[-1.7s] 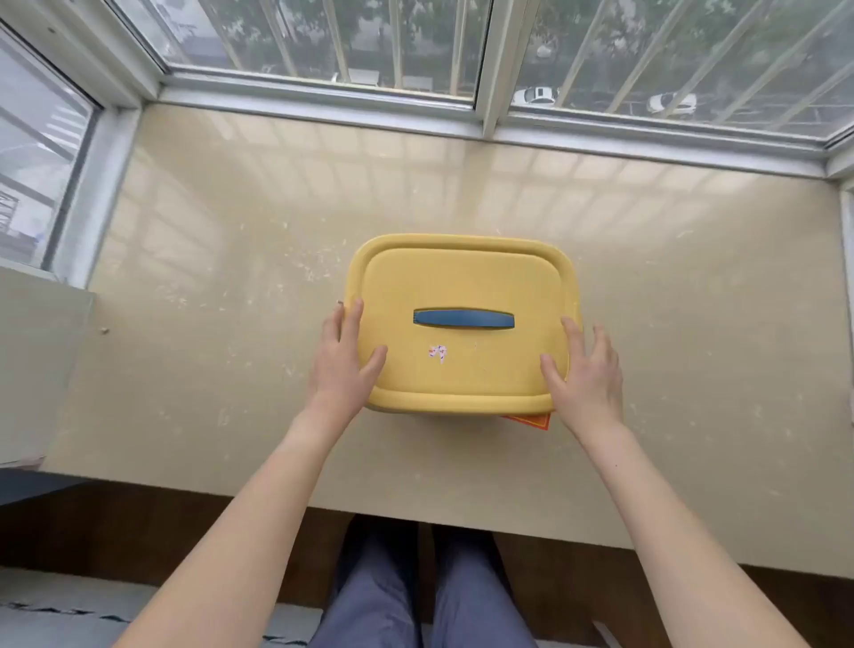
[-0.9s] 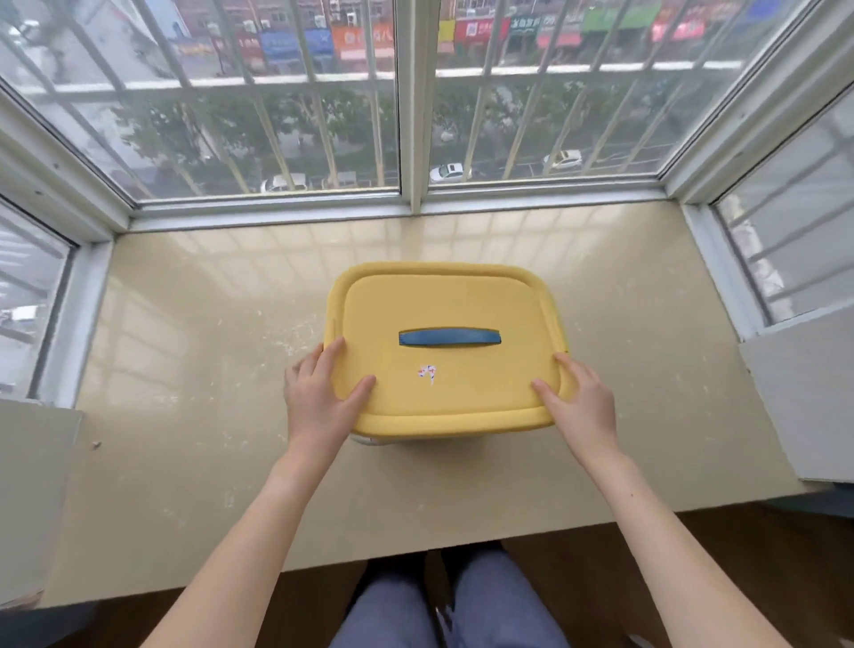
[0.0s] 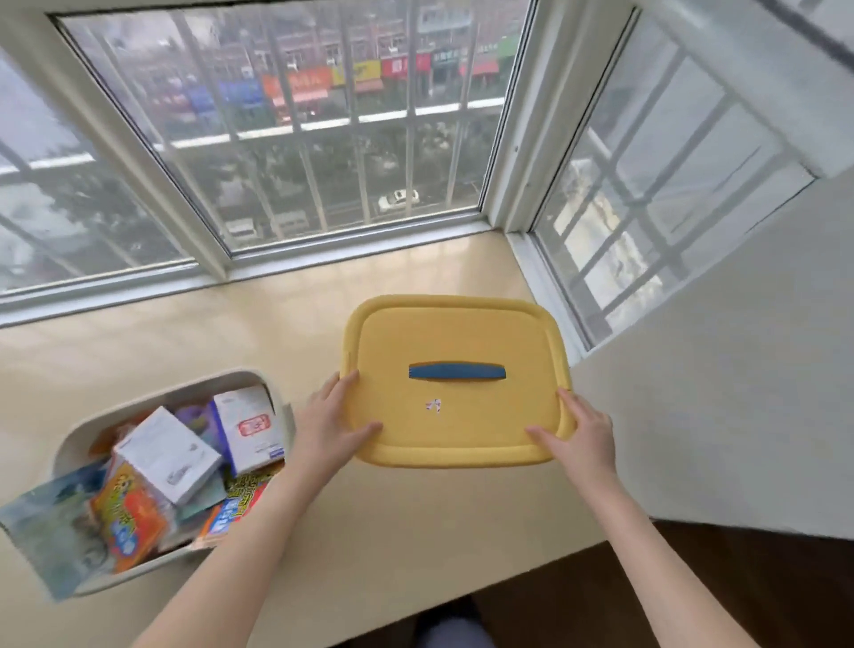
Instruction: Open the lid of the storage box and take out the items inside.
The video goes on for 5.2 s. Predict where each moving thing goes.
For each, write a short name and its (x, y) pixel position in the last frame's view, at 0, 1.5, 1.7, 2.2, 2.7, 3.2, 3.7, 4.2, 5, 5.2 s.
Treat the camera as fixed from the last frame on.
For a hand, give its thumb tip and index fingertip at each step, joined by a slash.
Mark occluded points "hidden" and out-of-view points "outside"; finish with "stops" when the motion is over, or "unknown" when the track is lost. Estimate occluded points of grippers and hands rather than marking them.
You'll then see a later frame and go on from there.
yellow lid with blue handle: (456, 381) (442, 349) stops
white and blue box with small print: (168, 454) (168, 454) (168, 454) (168, 454) (168, 454) (169, 452) (171, 452) (125, 471) outside outside
white and blue box with red stamp: (248, 428) (248, 428) (248, 428) (248, 428) (248, 428) (239, 415) (232, 433) (209, 465) outside outside
left hand: (381, 423)/(355, 373) (387, 396)/(373, 368) (333, 505)/(321, 474) outside/(60, 621) (48, 564)/(52, 525) (163, 466)/(126, 464) (165, 463)/(145, 450) (133, 495)/(100, 459) outside outside
right hand: (525, 427)/(560, 391) (467, 365)/(464, 335) (435, 463)/(426, 424) (268, 552)/(283, 502) (196, 502)/(214, 461) (219, 436)/(238, 400) (217, 432)/(221, 403) (204, 476)/(214, 437) outside outside

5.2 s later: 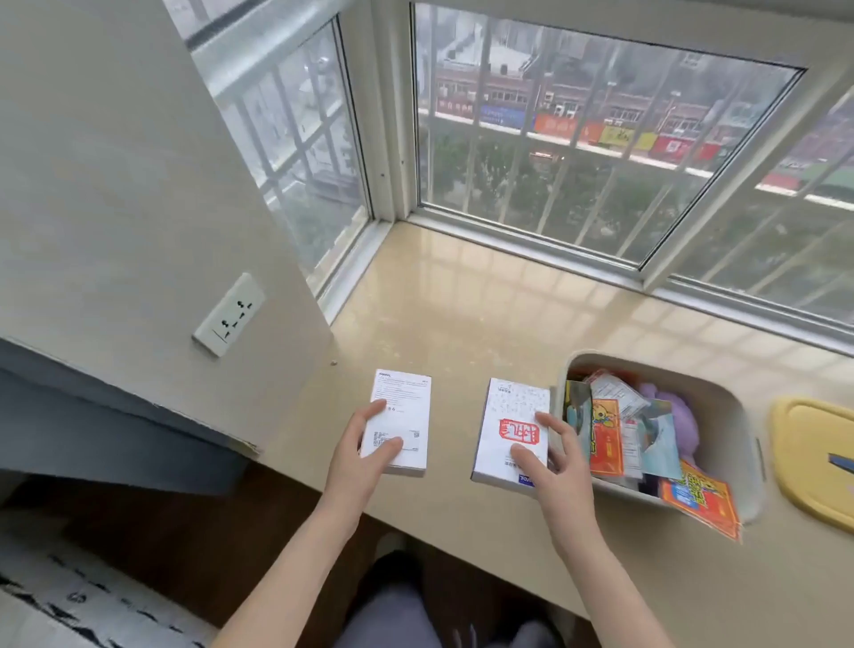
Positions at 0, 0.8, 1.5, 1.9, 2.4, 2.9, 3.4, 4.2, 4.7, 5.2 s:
white and blue box with small print: (398, 421) (400, 390) (391, 395) hidden hidden hidden (384, 399) stops
white and blue box with red stamp: (514, 434) (435, 381) (406, 383) stops
left hand: (399, 442)/(391, 404) (393, 395)/(384, 368) (384, 391)/(379, 382) (380, 390)/(385, 379) (374, 361)/(374, 351) (363, 364)/(372, 327) (495, 446)/(500, 412) (722, 463)/(697, 431) (628, 474)/(622, 449) (612, 450)/(597, 424)
right hand: (515, 454)/(532, 419) (435, 393)/(447, 371) (405, 396)/(427, 368) (398, 398)/(406, 380) (414, 369)/(431, 351) (449, 366)/(472, 336) (617, 515)/(637, 487) outside/(847, 484) (720, 503)/(713, 496) (708, 507)/(721, 507)

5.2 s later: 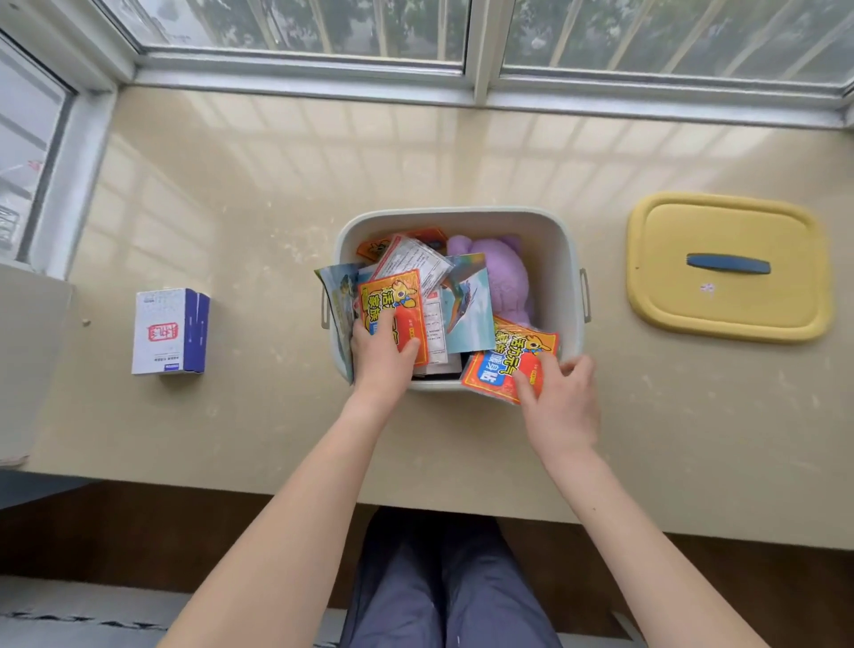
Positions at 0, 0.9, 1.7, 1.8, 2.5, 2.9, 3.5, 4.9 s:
orange heat patch packet: (394, 314) (415, 311) (398, 321) (400, 317) (464, 298) (477, 298) (477, 309) (582, 488)
orange heat patch packet: (508, 361) (503, 303) (434, 307) (440, 309) (511, 291) (525, 290) (526, 303) (669, 503)
bunch of packets with white printed backs: (418, 270) (418, 270) (418, 270) (418, 270) (410, 286) (417, 294) (426, 332) (438, 485)
left hand: (413, 338)/(395, 310) (385, 334)/(379, 300) (388, 327)/(390, 292) (394, 326)/(395, 292) (405, 294)/(366, 263) (398, 285)/(396, 285) (416, 332)/(409, 305) (422, 466)/(400, 398)
right hand: (520, 374)/(540, 367) (516, 323)/(513, 285) (446, 311)/(459, 301) (453, 310)/(453, 306) (520, 297)/(523, 288) (534, 297)/(538, 289) (536, 308)/(541, 300) (688, 514)/(736, 465)

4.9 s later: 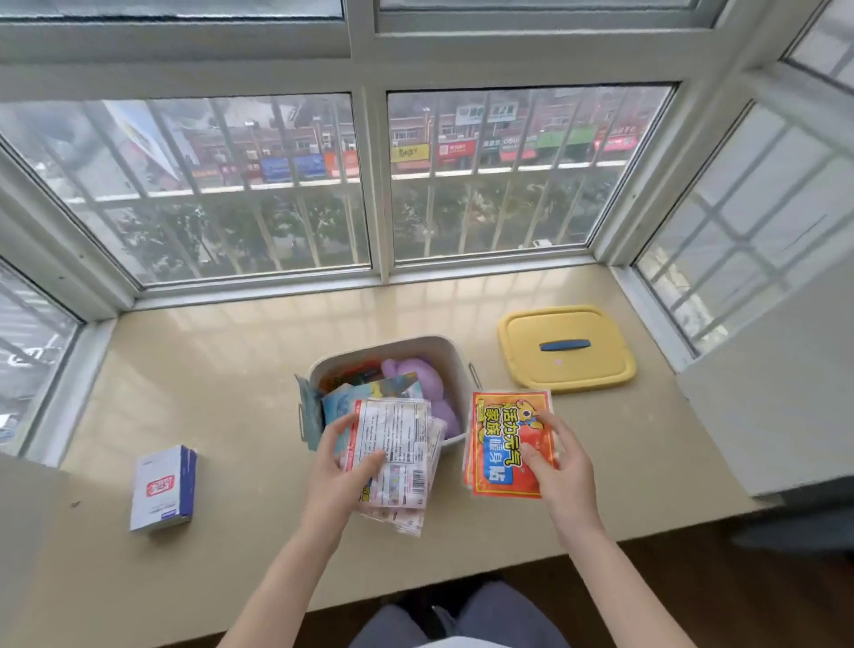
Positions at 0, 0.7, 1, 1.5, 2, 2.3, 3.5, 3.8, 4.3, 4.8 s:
orange heat patch packet: (471, 450) (669, 438) (652, 441) (596, 451) (596, 448) (581, 447) hidden hidden hidden hidden
orange heat patch packet: (512, 444) (704, 432) (681, 433) (618, 441) (616, 438) (604, 437) (573, 439) stops
bunch of packets with white printed backs: (392, 454) (623, 430) (614, 434) (565, 442) (567, 448) (559, 450) hidden hidden hidden hidden
left hand: (383, 453)/(365, 417) (599, 435)/(566, 410) (596, 448)/(566, 418) (555, 454)/(530, 429) (555, 457)/(537, 444) (539, 460)/(529, 446) (557, 443)/(540, 427) (597, 397)/(581, 378) (613, 485)/(585, 470) (405, 495)/(393, 480)
right hand: (522, 445)/(532, 413) (718, 429)/(721, 405) (693, 428)/(700, 406) (625, 444)/(633, 418) (624, 441)/(628, 415) (615, 441)/(620, 413) (594, 437)/(598, 423) (653, 384)/(647, 368) (675, 450)/(653, 441) (515, 443)/(505, 432)

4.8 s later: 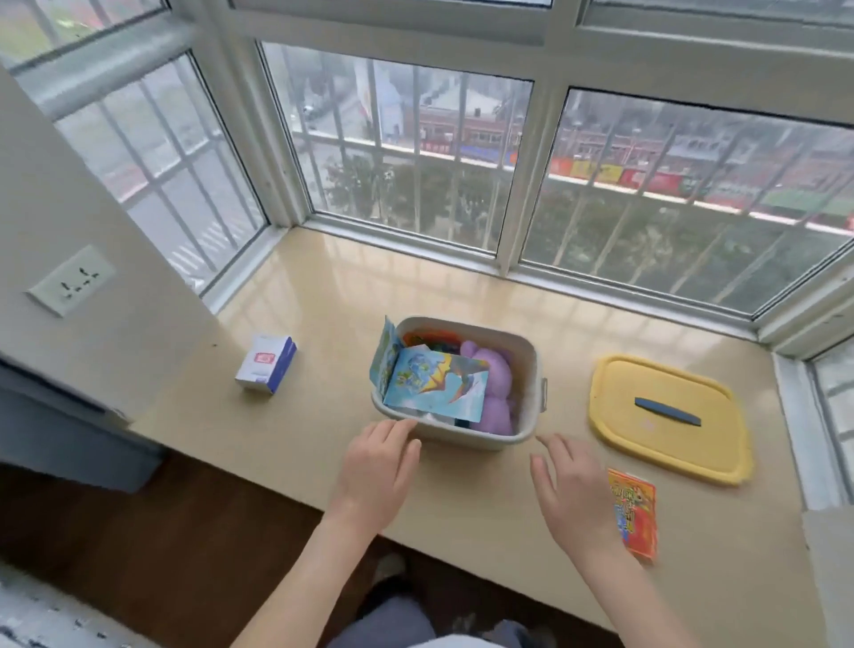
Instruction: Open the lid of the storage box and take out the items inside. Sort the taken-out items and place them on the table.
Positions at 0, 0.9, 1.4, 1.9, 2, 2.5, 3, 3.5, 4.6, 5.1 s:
blue illustrated booklet: (438, 383) (438, 384) (439, 367) (454, 370) (459, 371) (477, 379) (423, 343) (388, 372) (268, 435) (164, 482)
blue illustrated booklet: (384, 355) (384, 355) (394, 354) (418, 346) (421, 349) (433, 367) (430, 333) (359, 325) (274, 359) (189, 411)
long white carton: (436, 419) (436, 419) (436, 419) (436, 419) (436, 419) (436, 419) (436, 419) (439, 387) (386, 361) (301, 432)
left hand: (415, 440)/(414, 427) (392, 384)/(384, 361) (394, 378)/(394, 361) (420, 372)/(421, 358) (427, 375)/(430, 364) (446, 406)/(449, 386) (414, 360)/(416, 358) (349, 335)/(353, 337) (252, 351)/(247, 332) (177, 398)/(182, 383)
right hand: (540, 455)/(538, 445) (469, 402)/(480, 382) (452, 380)/(460, 370) (450, 382)/(454, 372) (456, 386)/(457, 376) (488, 380)/(471, 375) (495, 378)/(480, 376) (431, 390)/(451, 394) (382, 358)/(405, 350) (289, 428)/(321, 423)

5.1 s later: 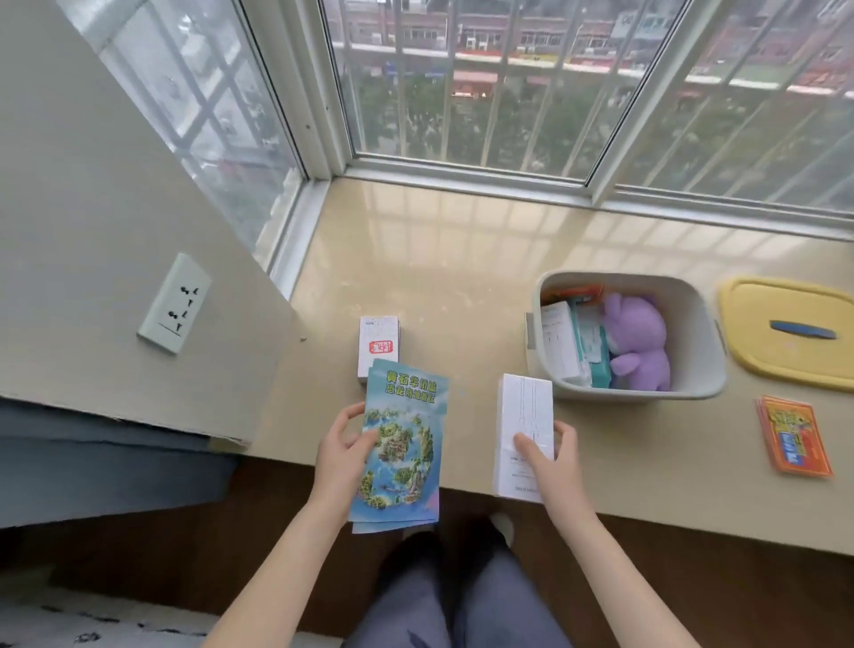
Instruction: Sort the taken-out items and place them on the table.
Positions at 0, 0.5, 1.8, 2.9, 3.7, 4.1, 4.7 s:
blue illustrated booklet: (394, 526) (431, 498) hidden hidden hidden hidden hidden
blue illustrated booklet: (400, 442) (439, 443) (448, 434) stops
long white carton: (560, 341) (560, 341) (560, 341) (560, 341) (560, 326) (589, 314) (515, 326)
teal wet wipes pack: (584, 345) (584, 345) (584, 345) (584, 345) (584, 345) (584, 345) (558, 343)
left hand: (380, 430)/(375, 410) (418, 431)/(415, 416) (451, 396)/(450, 363) (639, 362)/(619, 339) (576, 349)/(551, 324) (597, 341)/(580, 311) (530, 352)/(506, 322)
right hand: (516, 437)/(541, 422) (507, 442)/(531, 432) (574, 418)/(588, 383) (735, 373)/(725, 353) (614, 345)/(614, 323) (620, 347)/(619, 325) (557, 362)/(577, 324)

